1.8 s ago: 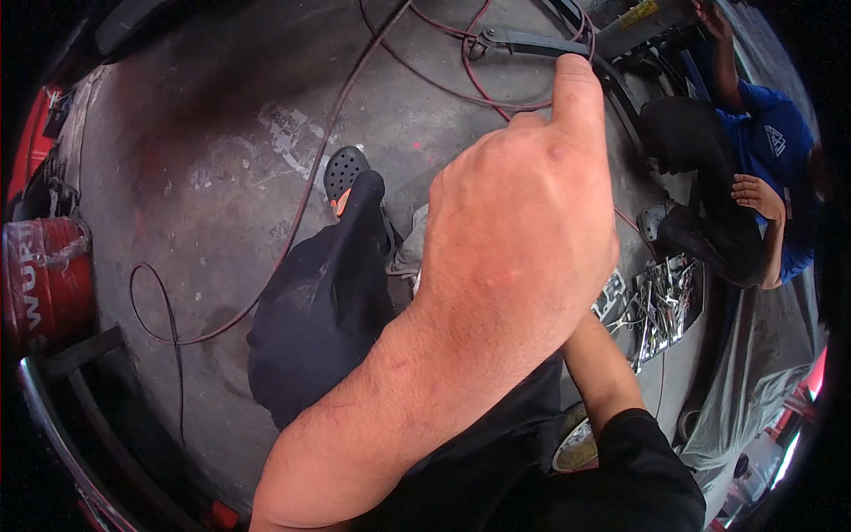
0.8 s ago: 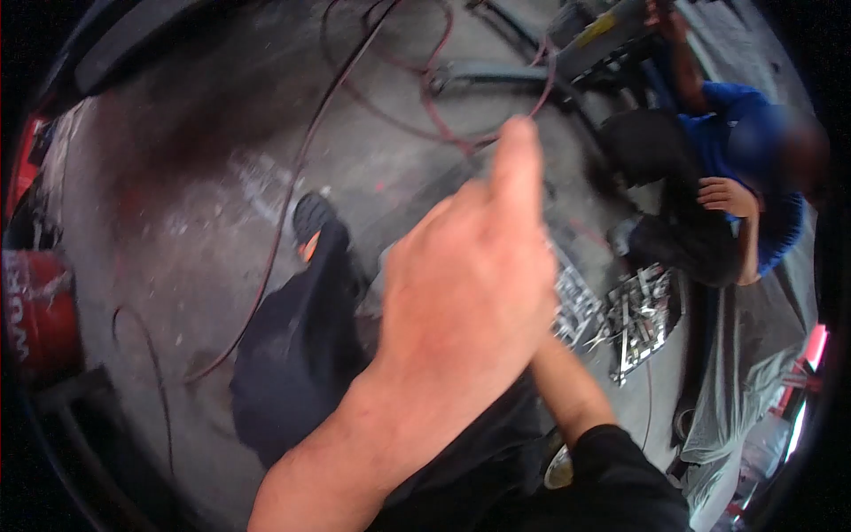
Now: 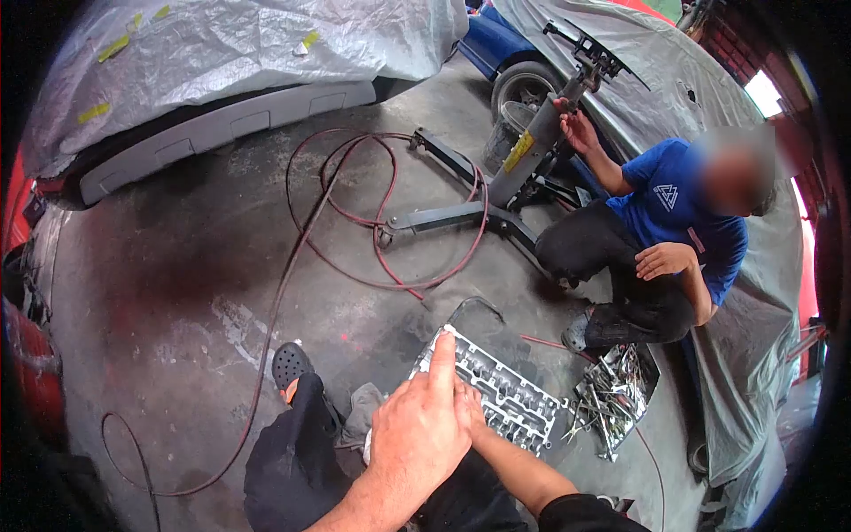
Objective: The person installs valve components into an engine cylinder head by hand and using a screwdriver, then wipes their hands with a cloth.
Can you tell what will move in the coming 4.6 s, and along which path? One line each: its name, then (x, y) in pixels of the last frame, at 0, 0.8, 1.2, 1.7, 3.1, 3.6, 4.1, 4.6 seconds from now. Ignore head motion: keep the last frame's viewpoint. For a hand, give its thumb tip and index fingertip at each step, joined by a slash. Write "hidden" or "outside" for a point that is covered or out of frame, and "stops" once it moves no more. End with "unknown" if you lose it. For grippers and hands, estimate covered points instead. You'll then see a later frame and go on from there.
left hand: (457, 402)/(439, 337) (427, 377)/(410, 319) (430, 376)/(411, 319) unknown
right hand: (437, 411)/(438, 385) (440, 413)/(441, 385) (449, 395)/(449, 388) (439, 387)/(441, 383) stops

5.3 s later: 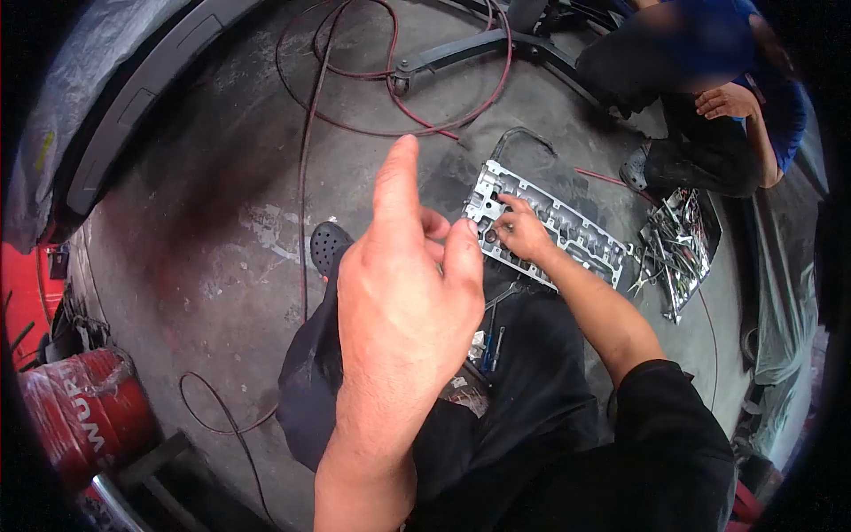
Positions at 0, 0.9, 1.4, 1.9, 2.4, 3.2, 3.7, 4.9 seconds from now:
left hand: (451, 234)/(403, 152) (458, 237)/(415, 154) (462, 240)/(419, 157) (468, 239)/(429, 159) (498, 247)/(447, 156) (513, 252)/(484, 169) (539, 271)/(519, 194) (528, 288)/(509, 211)
right hand: (500, 232)/(497, 228) (493, 237)/(506, 215) (493, 239)/(507, 213) (494, 238)/(508, 205) (491, 239)/(500, 192) (495, 238)/(500, 201) stops

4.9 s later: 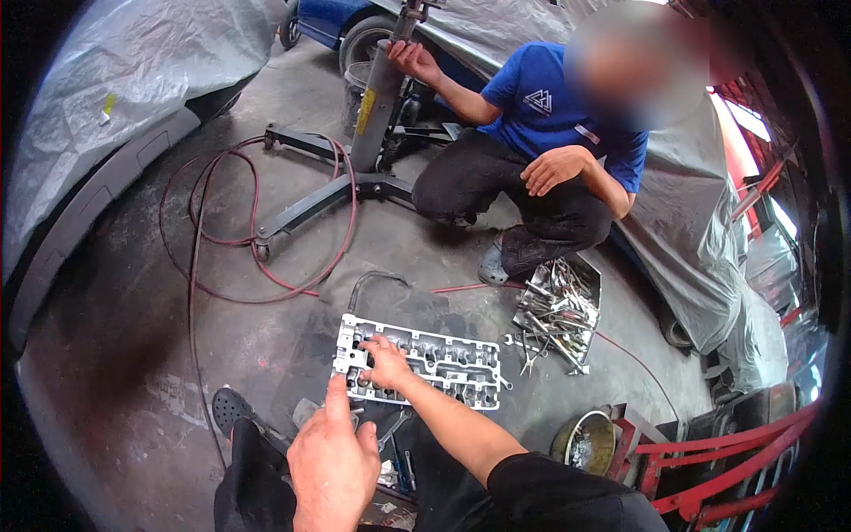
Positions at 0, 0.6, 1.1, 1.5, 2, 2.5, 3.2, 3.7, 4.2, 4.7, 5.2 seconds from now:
left hand: (367, 432)/(332, 379) (366, 428)/(331, 375) (363, 431)/(327, 380) (366, 431)/(330, 380) (320, 413)/(284, 364) (306, 413)/(271, 366) (309, 417)/(272, 371) (310, 415)/(274, 370) (311, 416)/(275, 371) stops

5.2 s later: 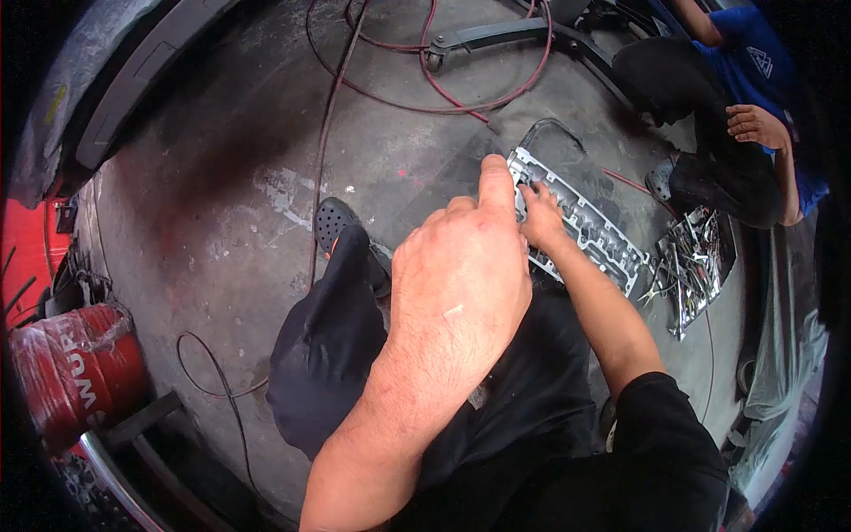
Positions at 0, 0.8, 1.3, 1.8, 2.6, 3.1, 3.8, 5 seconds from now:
left hand: (504, 243)/(481, 169) (498, 245)/(476, 170) (500, 243)/(479, 168) (496, 243)/(474, 171) (498, 245)/(476, 173) (498, 246)/(474, 175) (494, 247)/(472, 173) (470, 249)/(440, 173)
right hand: (513, 229)/(523, 185) (512, 227)/(523, 186) (514, 227)/(522, 185) (515, 224)/(524, 185) (513, 227)/(525, 184) (514, 226)/(522, 183) (519, 221)/(524, 191) (511, 225)/(514, 221)

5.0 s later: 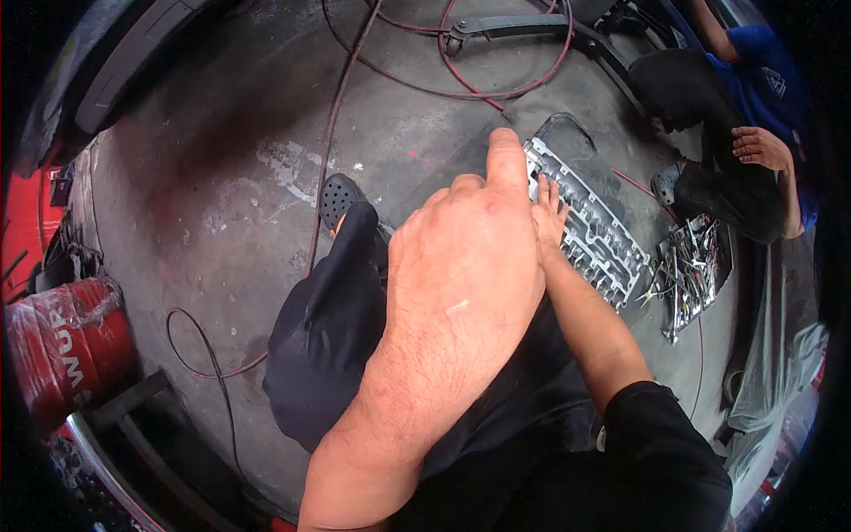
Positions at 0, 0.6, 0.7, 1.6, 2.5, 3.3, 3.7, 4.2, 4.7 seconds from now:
left hand: (514, 227)/(490, 147) (517, 225)/(496, 148) (516, 225)/(495, 148) (515, 251)/(519, 219) (512, 244)/(514, 217) (508, 246)/(520, 214) (505, 244)/(516, 219) (505, 249)/(516, 217) (511, 243)/(519, 216)
right hand: (522, 214)/(525, 211) (521, 217)/(526, 212) (522, 216)/(526, 211) (522, 289)/(519, 280) stops

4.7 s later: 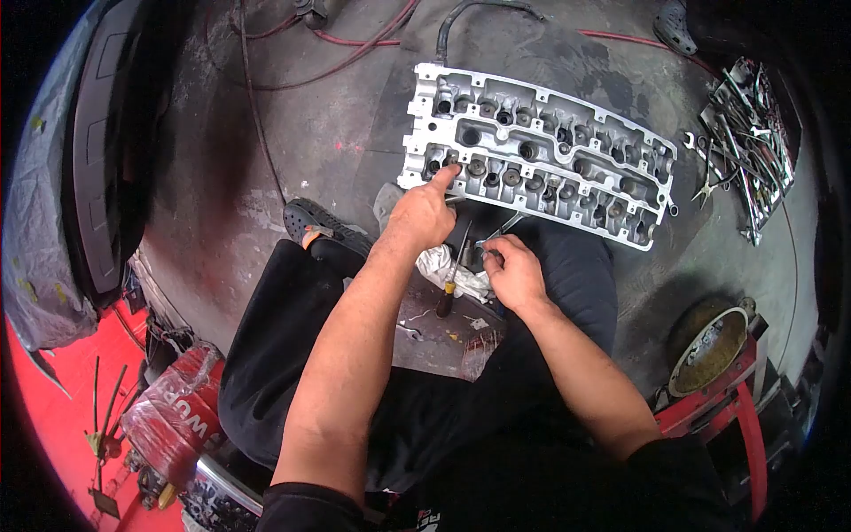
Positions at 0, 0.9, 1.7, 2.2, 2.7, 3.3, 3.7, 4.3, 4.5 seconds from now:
screwdriver with black and yellow handle: (455, 273) (455, 273) (455, 273) (455, 273) (455, 273) (455, 273) (455, 271) (411, 340) (425, 354)
left hand: (444, 210)/(450, 168) (446, 211)/(450, 166) (448, 212)/(450, 168) (448, 213)/(445, 169) (446, 212)/(449, 170) (435, 286)/(420, 283) (448, 295)/(438, 293) (406, 366)/(391, 350) (413, 388)/(401, 371)
right hand: (489, 256)/(487, 248) (487, 257)/(486, 248) (487, 257)/(486, 248) (488, 257)/(487, 249) (487, 257)/(486, 248) (490, 249)/(490, 240) (501, 235)/(501, 229) (456, 172)/(455, 161) (450, 163)/(450, 154)

